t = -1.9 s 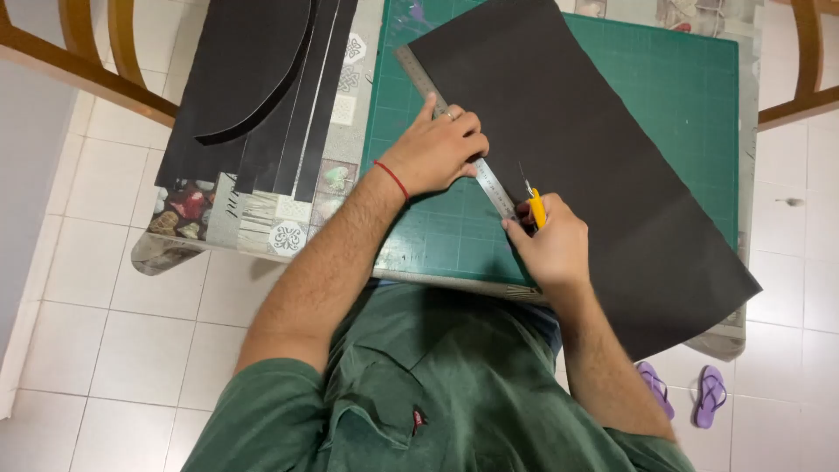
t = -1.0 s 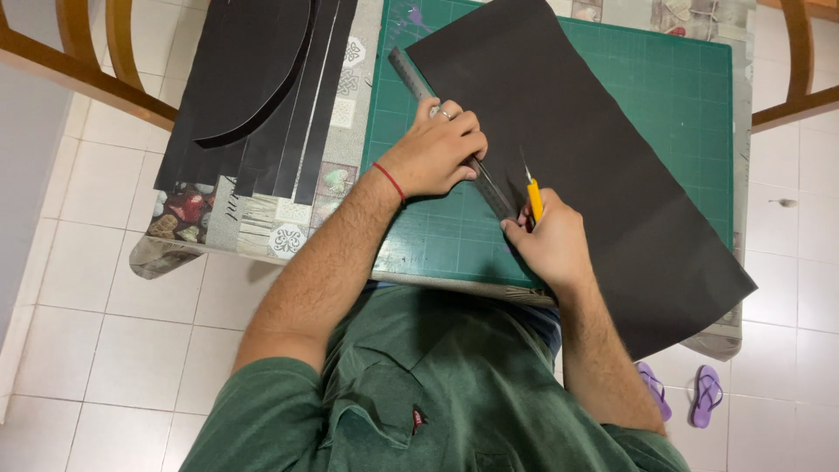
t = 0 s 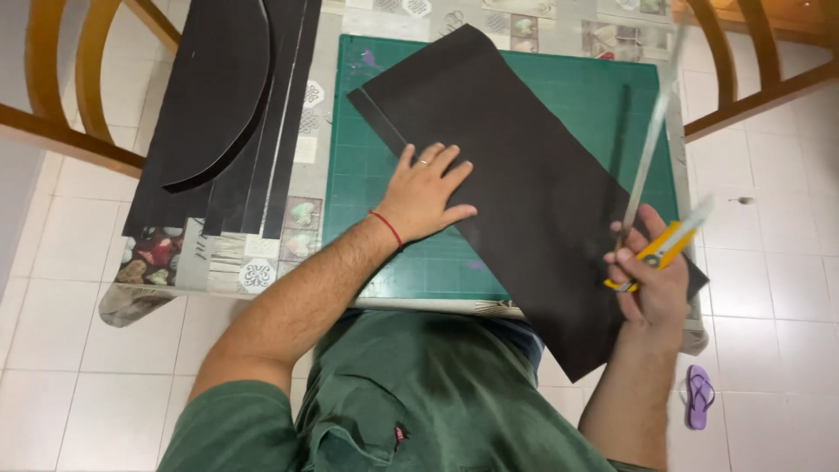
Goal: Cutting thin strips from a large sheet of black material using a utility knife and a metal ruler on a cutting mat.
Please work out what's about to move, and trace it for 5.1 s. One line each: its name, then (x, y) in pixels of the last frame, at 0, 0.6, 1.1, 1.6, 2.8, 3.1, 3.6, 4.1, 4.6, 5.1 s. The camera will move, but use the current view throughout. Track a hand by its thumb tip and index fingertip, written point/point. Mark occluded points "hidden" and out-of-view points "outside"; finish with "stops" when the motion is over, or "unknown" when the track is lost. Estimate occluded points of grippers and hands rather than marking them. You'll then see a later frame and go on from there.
metal ruler: (652, 142) (614, 153) (560, 175) (507, 201) (463, 205) (465, 203) (462, 204) stops
yellow utility knife: (662, 245) (633, 265) (614, 275) (581, 283) (519, 263) (519, 261) (517, 261) (515, 261) (514, 261) (538, 272)
large black sheet: (527, 199) (488, 135) (473, 125) (464, 118) (482, 128) stops
left hand: (474, 211)/(469, 166) (428, 146)/(410, 116) (435, 154)/(403, 114) (439, 169)/(394, 119) (386, 136)/(400, 122) (401, 143)/(408, 138) (402, 144)/(405, 143) (400, 144)/(403, 137) (400, 145)/(407, 140) (441, 169)/(406, 139)
right hand: (619, 255)/(641, 211) (597, 274)/(612, 244) (585, 277)/(591, 259) (547, 285)/(563, 262) (503, 267)/(511, 249) (504, 264)/(511, 246) (502, 265)/(511, 248) (502, 264)/(507, 251) (500, 264)/(507, 252) (514, 284)/(530, 267)

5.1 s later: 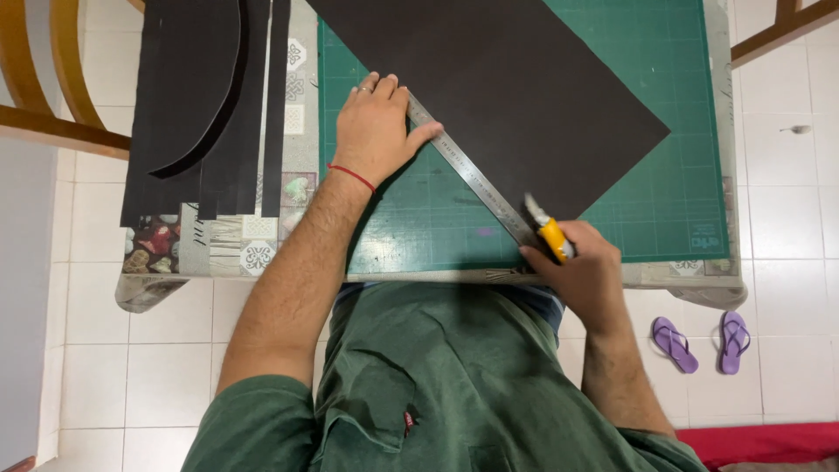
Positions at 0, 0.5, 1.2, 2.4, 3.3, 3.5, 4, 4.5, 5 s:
yellow utility knife: (553, 237) (541, 184) (443, 110) (441, 113) (549, 240) (569, 263) (581, 234) (440, 111) (436, 108)
left hand: (443, 126)/(403, 94) (472, 169)/(408, 100) (481, 195)/(415, 112) (482, 196)/(415, 113) (489, 193)/(414, 111) (488, 193)/(414, 112) (487, 193)/(414, 112) (480, 197)/(414, 114) (476, 195)/(414, 113)
right hand: (526, 250)/(544, 232) (529, 190)/(529, 161) (443, 118)/(434, 94) (449, 125)/(435, 112) (561, 261)/(543, 231) (584, 285)/(571, 266) (581, 265)/(573, 208) (448, 131)/(436, 98) (443, 128)/(432, 98)

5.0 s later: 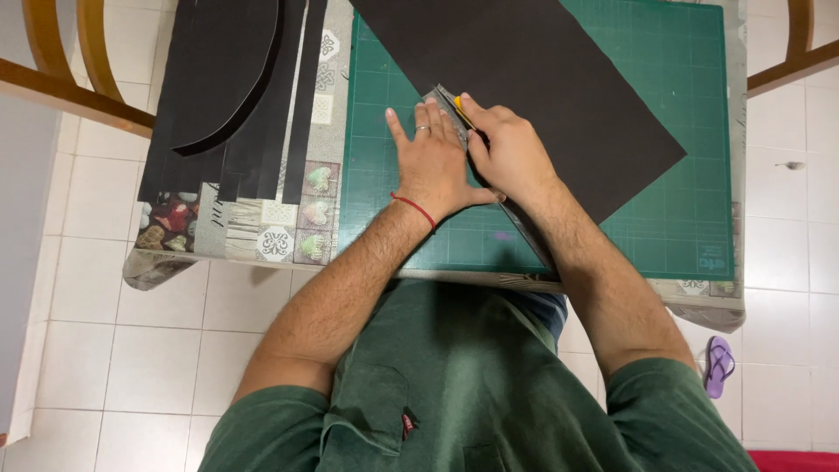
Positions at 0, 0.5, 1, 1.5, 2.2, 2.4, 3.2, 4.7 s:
metal ruler: (492, 184) (492, 184) (492, 184) (492, 184) (492, 184) (492, 184) (497, 192) (561, 173)
yellow utility knife: (467, 111) (466, 113) (511, 175) (569, 253) (637, 281) (600, 209) (627, 183) (627, 183)
large black sheet: (514, 85) (514, 85) (514, 85) (514, 85) (514, 85) (516, 85) (538, 66) (538, 66)
long black strip with white back: hidden hidden hidden hidden hidden hidden (422, 89) (450, 109)
left hand: (497, 200)/(443, 115) (499, 200)/(442, 115) (502, 198)/(443, 116) (506, 196)/(442, 117) (505, 200)/(441, 113) (508, 196)/(444, 119) (464, 136)/(427, 102) (451, 116)/(431, 90)
right hand: (472, 132)/(464, 102) (474, 133)/(461, 105) (515, 195)/(497, 164) (577, 280)/(562, 244) (615, 288)/(619, 250) (573, 214)/(593, 210) (531, 277)/(549, 250) (661, 246)/(667, 240)

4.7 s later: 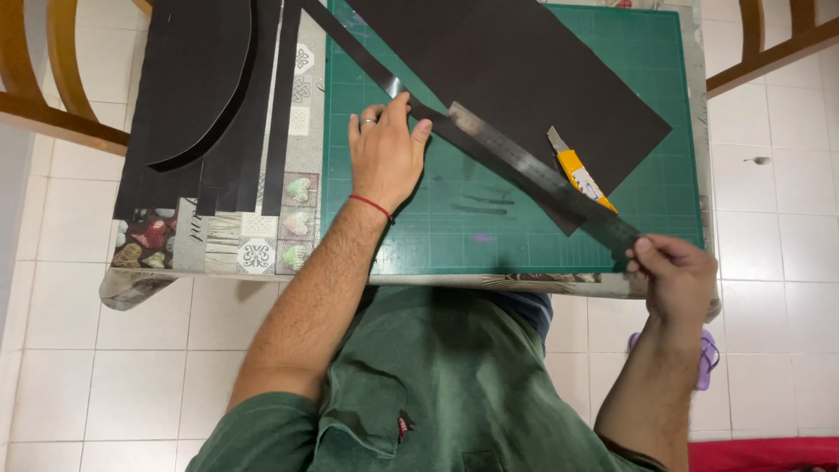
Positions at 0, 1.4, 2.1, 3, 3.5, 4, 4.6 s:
metal ruler: (537, 174) (584, 133) stops
long black strip with white back: (426, 115) (470, 122) (432, 96) (468, 109) (506, 141) (490, 134) (490, 135)
left hand: (428, 123)/(407, 98) (485, 139)/(483, 92) (382, 71)/(363, 41) (438, 102)/(409, 84) (514, 174)/(510, 150) (451, 137)/(455, 106) (452, 134)/(447, 112)
right hand: (636, 241)/(642, 235) (527, 221)/(556, 126) (512, 143)/(514, 144) (522, 132)/(517, 120) (513, 138)/(502, 125) (526, 134)/(520, 118) (509, 151)/(525, 129)

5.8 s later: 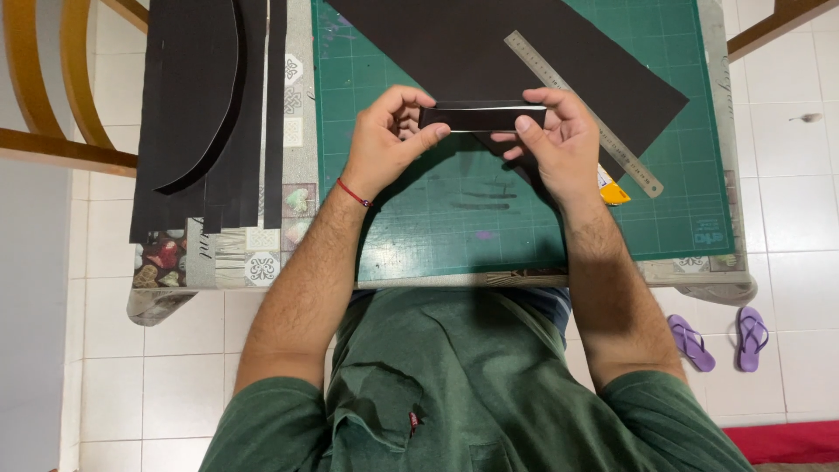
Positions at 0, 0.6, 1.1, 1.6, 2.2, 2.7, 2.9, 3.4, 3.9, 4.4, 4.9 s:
long black strip with white back: (481, 119) (481, 120) (481, 120) (482, 120) (481, 119) (473, 113) (456, 119) (481, 112) (417, 205) (377, 188) (315, 130)
left hand: (439, 126)/(426, 102) (446, 128)/(432, 109) (447, 128)/(432, 109) (447, 129)/(432, 110) (447, 128)/(432, 109) (432, 115)/(424, 95) (414, 98)/(412, 91) (448, 132)/(445, 115) (347, 211)/(344, 213) (206, 226)/(207, 219) (336, 199)/(344, 200)
right hand: (521, 116)/(529, 94) (517, 121)/(526, 108) (517, 122)/(526, 107) (517, 121)/(525, 106) (516, 121)/(525, 107) (531, 126)/(522, 105) (495, 149)/(502, 125) (542, 138)/(535, 131) (504, 193)/(498, 170) (552, 178)/(547, 167) (518, 142)/(477, 131)

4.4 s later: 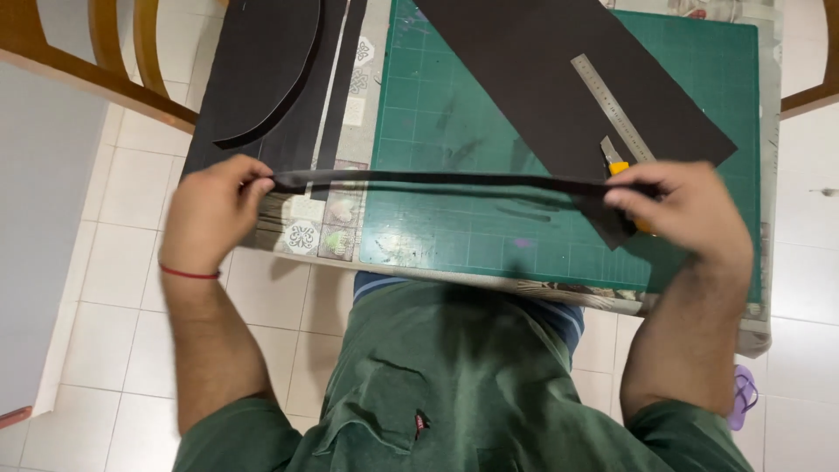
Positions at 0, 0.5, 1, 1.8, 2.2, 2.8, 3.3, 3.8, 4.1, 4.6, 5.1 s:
long black strip with white back: (439, 177) (402, 109) (361, 84) (347, 83) (345, 89) (347, 87) (356, 86) (352, 76) (349, 83) stops
curved black strip: (307, 68) (307, 68) (307, 68) (307, 68) (307, 68) (307, 68) (307, 68) (307, 68) (307, 68) (331, 81) (381, 78)
left hand: (266, 184)/(268, 178) (402, 179)/(412, 181) (361, 86)/(417, 55) (369, 21)/(360, 22) (329, 188)/(306, 165) (330, 185)/(325, 179) (320, 138)/(318, 129) (326, 129)/(319, 108) (287, 143)/(286, 129) (340, 180)/(335, 169) (373, 197)/(345, 203)
right hand: (608, 198)/(604, 187) (596, 154)/(561, 137) (580, 239)/(580, 256) (623, 418)/(651, 418) (529, 257)/(529, 237) (522, 253)/(527, 234) (523, 250)/(529, 232) (520, 248)/(526, 232) (516, 248)/(523, 235) (502, 246)/(506, 233) (410, 169)/(392, 170)

